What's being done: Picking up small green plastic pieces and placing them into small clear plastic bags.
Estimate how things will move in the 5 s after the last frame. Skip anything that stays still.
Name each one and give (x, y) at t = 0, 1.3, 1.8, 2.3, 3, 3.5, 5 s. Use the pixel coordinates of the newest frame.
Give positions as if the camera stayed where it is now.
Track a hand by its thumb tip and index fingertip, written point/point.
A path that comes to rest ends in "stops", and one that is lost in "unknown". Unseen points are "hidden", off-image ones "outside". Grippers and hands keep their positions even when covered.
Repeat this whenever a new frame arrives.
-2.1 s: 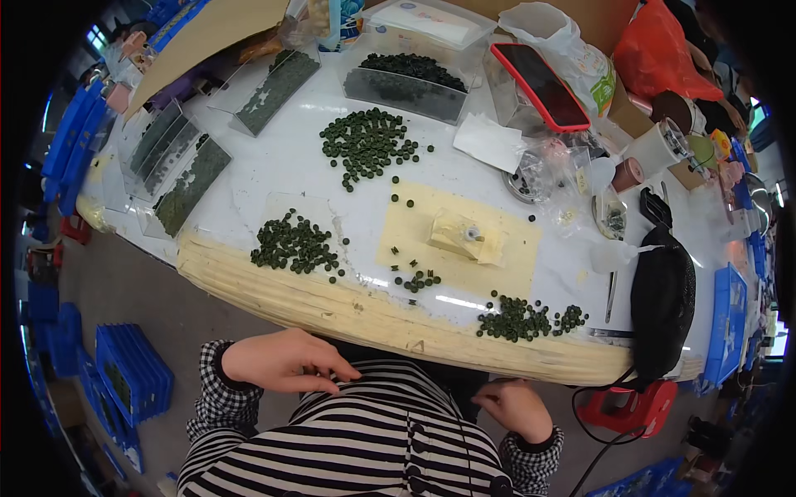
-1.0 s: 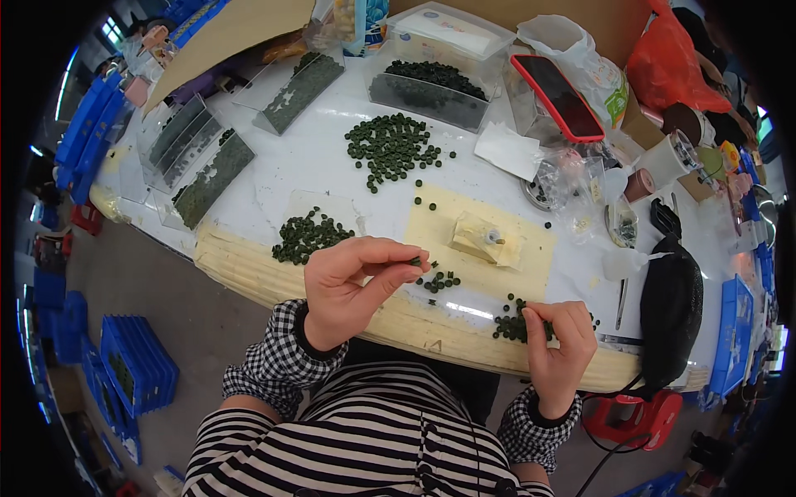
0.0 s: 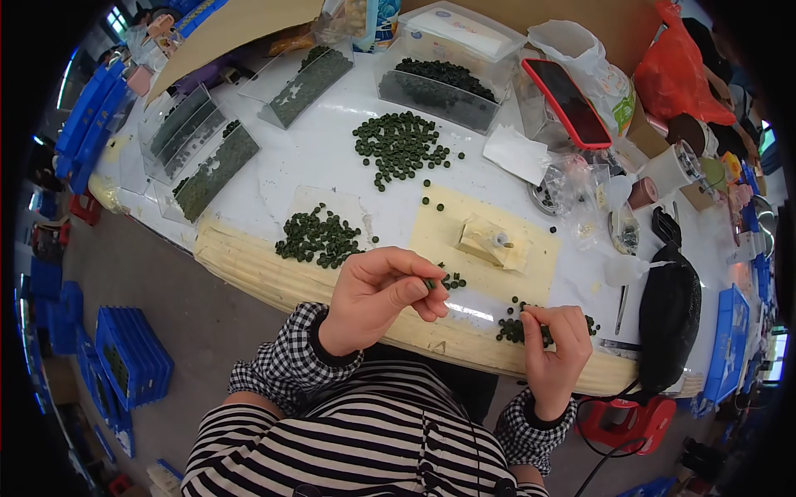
small green plastic disc: (374, 239) (374, 239) (374, 239) (374, 239) (377, 239) (424, 273) (469, 312)
small green plastic disc: hidden hidden hidden hidden hidden (512, 315) (473, 314)
left hand: (415, 283)/(434, 272) (422, 272)/(446, 283) (403, 268)/(406, 259) (405, 277)/(411, 263) (368, 246)/(371, 236) (414, 280)/(421, 261) (454, 320)/(470, 303)
right hand: (526, 317)/(534, 313) (524, 315)/(530, 313) (529, 307)/(534, 303) (519, 304)/(526, 302) (536, 305)/(542, 298) (511, 323)/(517, 309) (473, 322)/(478, 310)

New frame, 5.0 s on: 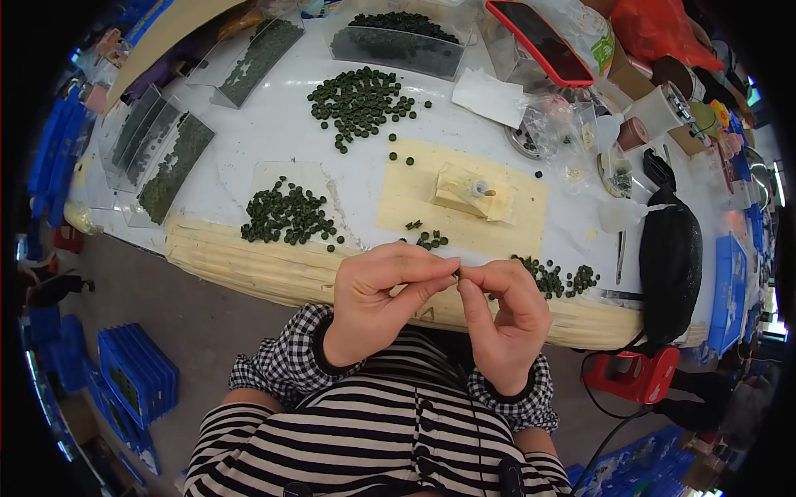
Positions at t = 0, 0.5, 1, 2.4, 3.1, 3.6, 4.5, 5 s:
small green plastic disc: (454, 273) (445, 277) (434, 273) (444, 269) (452, 272) (450, 270) (449, 272) (444, 266)
small green plastic disc: (459, 276) hidden hidden (449, 270) (454, 273) (453, 271) (451, 273) (446, 267)
left hand: (439, 284)/(454, 263) (438, 279)/(447, 261) (431, 277)/(435, 262) (433, 281)/(448, 253) (436, 281)/(453, 260) (436, 278)/(449, 259) (432, 280)/(448, 262) (427, 273)/(437, 257)
right hand: (461, 284)/(464, 271) (474, 292)/(473, 271) (492, 291)/(495, 270) (454, 305)/(452, 272) (456, 302)/(455, 273) (455, 298)/(454, 268) (451, 301)/(449, 273) (468, 289)/(468, 263)

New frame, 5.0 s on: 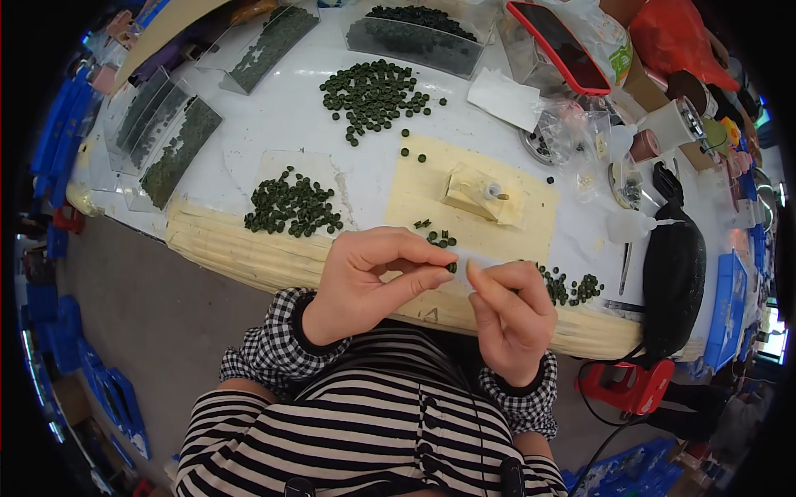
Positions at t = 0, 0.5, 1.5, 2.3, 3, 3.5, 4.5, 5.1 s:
small green plastic disc: (451, 267) (402, 240) hidden hidden hidden hidden hidden hidden
small green plastic disc: (453, 268) (404, 240) hidden hidden hidden hidden hidden hidden
small green plastic disc: hidden hidden (432, 273) (459, 271) (460, 276) (462, 271) (450, 276) (457, 280)
small green plastic disc: hidden hidden (493, 276) (478, 273) (467, 274) (465, 271) (453, 278) (461, 281)
left hand: (434, 274)/(445, 258) (387, 246)/(396, 233) (416, 273)/(423, 255) (445, 276)/(462, 257) (445, 290)/(453, 269) (441, 281)/(453, 269) (435, 285)/(446, 269) (441, 287)/(456, 270)
right hand: (473, 292)/(476, 266) (516, 269)/(522, 265) (488, 287)/(492, 270) (474, 285)/(482, 272) (466, 285)/(475, 271) (468, 290)/(469, 269) (459, 299)/(454, 278) (458, 303)/(461, 278)

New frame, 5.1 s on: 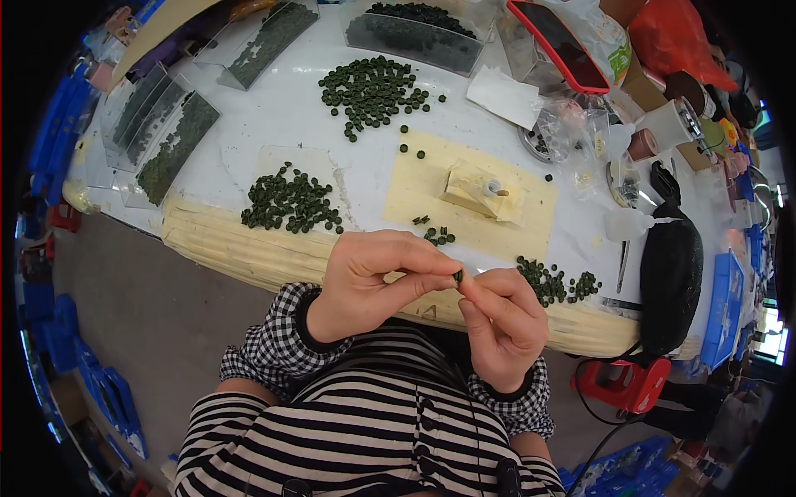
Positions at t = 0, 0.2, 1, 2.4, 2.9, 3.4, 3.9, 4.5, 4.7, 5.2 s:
small green plastic disc: (456, 276) (458, 274) (454, 278) (454, 275) (447, 289) (446, 286) (451, 277) (453, 275) (452, 274) (444, 245)
small green plastic disc: (460, 277) (461, 275) (458, 280) (455, 277) (448, 290) (447, 287) (453, 278) (455, 276) (455, 275) (444, 245)
right hand: (458, 300)/(461, 274) (460, 299)/(464, 272) (458, 299)/(458, 274) (474, 293)/(478, 269) (490, 293)/(498, 270) (489, 293)/(496, 269) (465, 303)/(467, 278) (458, 301)/(460, 274) (464, 295)/(467, 267) (515, 202)/(525, 186)

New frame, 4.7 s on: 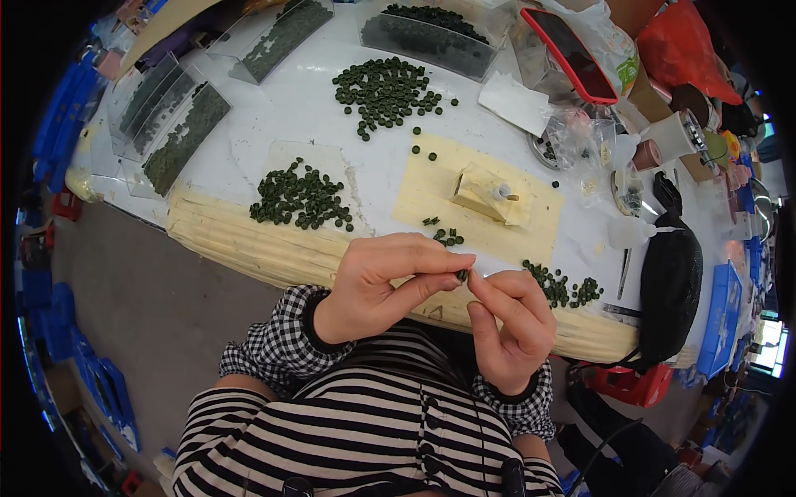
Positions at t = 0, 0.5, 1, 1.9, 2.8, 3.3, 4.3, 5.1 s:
thin glue applicator pin: (512, 198) (515, 194) (500, 249) (526, 197) (513, 197) stops
small green plastic disc: (461, 275) (453, 246) (453, 245) (443, 235) (444, 240) (450, 253) stops
small green plastic disc: (464, 276) (453, 246) (453, 245) (444, 235) (446, 240) (450, 253) stops
left hand: (448, 281)/(469, 256) (433, 245)/(465, 236) (434, 246)/(466, 233) (436, 247)/(449, 218) (434, 256)/(444, 226) (443, 262)/(440, 238) (443, 271)/(440, 243) (436, 262)/(460, 244)
right hand: (472, 296)/(477, 269) (524, 206)/(534, 191) (509, 249)/(514, 239) (535, 202)/(545, 199) (519, 203)/(530, 178) (511, 242)/(521, 216) (510, 252)/(520, 228) (477, 269)/(486, 244)

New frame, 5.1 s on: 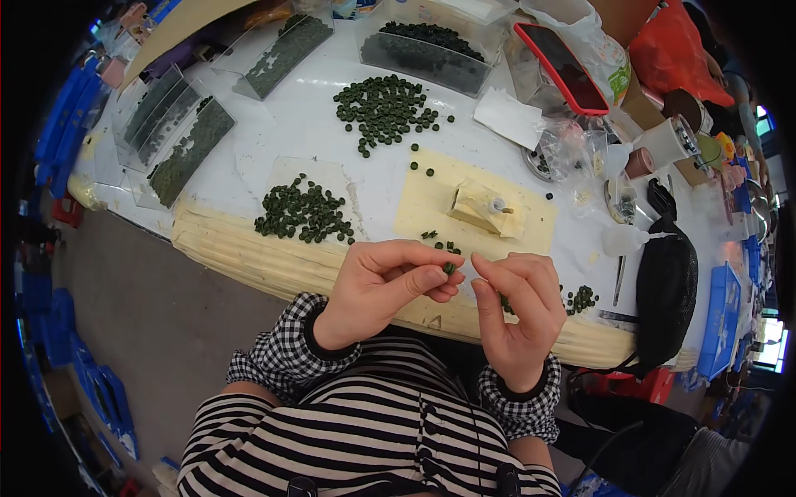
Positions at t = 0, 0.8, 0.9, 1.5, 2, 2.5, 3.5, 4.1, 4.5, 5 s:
small green plastic disc: (448, 268) (448, 263) (449, 264) (452, 265) (450, 275) (451, 277) (451, 275) (451, 271) (433, 236) (382, 166)
small green plastic disc: (449, 268) (451, 264) (451, 266) (454, 265) (453, 275) (454, 278) (454, 275) (454, 273) (434, 236) (382, 166)
left hand: (434, 273)/(457, 256) (434, 271)/(457, 250) (436, 272)/(459, 251) (439, 279)/(448, 253) (439, 282)/(448, 262) (439, 286)/(448, 266) (438, 285)/(448, 263) (435, 281)/(446, 263) (414, 243)/(427, 228) (400, 251)/(405, 230)
right hand: (474, 279)/(481, 255) (457, 292)/(460, 264) (455, 293)/(458, 264) (455, 294)/(456, 264) (448, 303)/(450, 276) (448, 303)/(448, 278) (451, 299)/(450, 275) (451, 298)/(450, 273) (485, 279)/(488, 252) (516, 261)/(522, 239)

